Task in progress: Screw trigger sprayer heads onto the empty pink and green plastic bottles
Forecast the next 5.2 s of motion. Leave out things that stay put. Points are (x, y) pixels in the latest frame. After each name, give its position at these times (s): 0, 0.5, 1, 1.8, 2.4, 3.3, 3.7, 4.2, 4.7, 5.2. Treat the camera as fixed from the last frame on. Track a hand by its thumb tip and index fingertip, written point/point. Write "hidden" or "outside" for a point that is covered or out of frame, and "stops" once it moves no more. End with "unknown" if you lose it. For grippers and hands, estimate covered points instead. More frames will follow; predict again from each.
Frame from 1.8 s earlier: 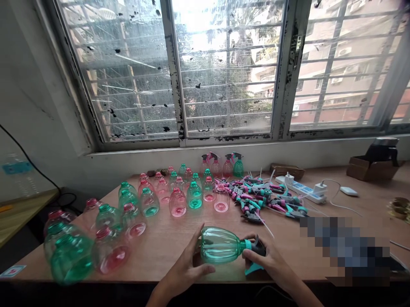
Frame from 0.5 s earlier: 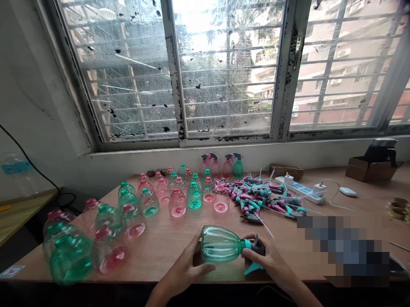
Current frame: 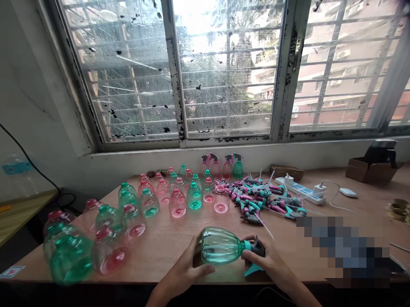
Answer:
right hand: (243, 249)/(242, 244) (243, 250)/(243, 244) (244, 250)/(243, 244) (244, 248)/(243, 243) (244, 251)/(243, 248) (245, 248)/(244, 247) (245, 249)/(243, 248) (245, 249)/(244, 252) (245, 248)/(246, 255) (246, 243)/(249, 262)

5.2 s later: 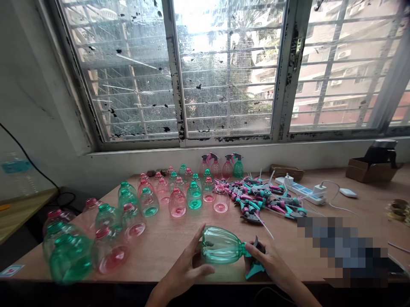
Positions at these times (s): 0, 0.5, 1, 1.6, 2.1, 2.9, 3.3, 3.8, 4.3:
left hand: (211, 265)/(204, 225) (210, 265)/(206, 227) (212, 265)/(205, 225) (213, 272)/(204, 224) (213, 272)/(206, 225) (212, 270)/(205, 225) (214, 279)/(207, 229) (206, 267)/(210, 231) (211, 271)/(207, 227)
right hand: (245, 242)/(248, 262) (247, 239)/(250, 261) (247, 240)/(250, 263) (247, 240)/(249, 261) (248, 239)/(250, 260) (244, 249)/(242, 246) (244, 246)/(247, 250) (244, 253)/(243, 246) (244, 250)/(245, 249)

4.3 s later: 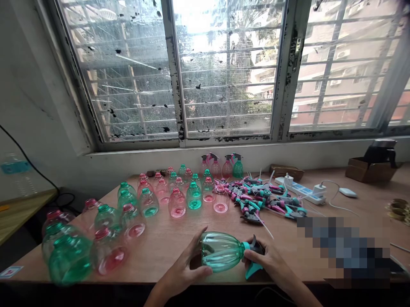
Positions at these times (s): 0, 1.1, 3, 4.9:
green plastic bottle: (221, 252) (223, 257) hidden (250, 168)
teal and gray trigger sprayer head: (255, 252) (257, 251) hidden (252, 157)
left hand: (211, 271)/(207, 227) (220, 293)/(214, 237) unknown

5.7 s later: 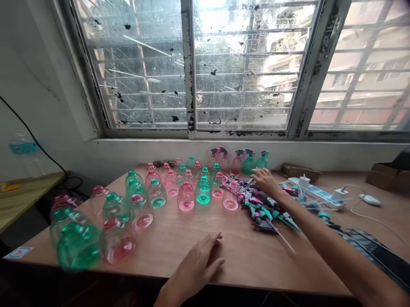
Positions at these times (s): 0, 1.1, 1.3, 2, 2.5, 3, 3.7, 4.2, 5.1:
green plastic bottle: (203, 191) (212, 210) (210, 226) (217, 228) (230, 240) stops
teal and gray trigger sprayer head: hidden (274, 259) (277, 260) (294, 254) (276, 250) (278, 244) (278, 248) stops
left hand: (221, 262)/(224, 233) (222, 213)/(211, 192) (220, 237)/(204, 210) (208, 242)/(212, 216) (221, 243)/(204, 211) (233, 263)/(219, 221) (231, 258)/(225, 225) (231, 268)/(220, 219) (233, 267)/(224, 221)
right hand: (257, 179)/(250, 178) (287, 273)/(261, 228) (272, 290)/(264, 226) (289, 238)/(271, 241) (265, 248)/(262, 247) (264, 249)/(261, 241) (260, 254)/(259, 244) (261, 256)/(260, 245) (263, 251)/(261, 248)

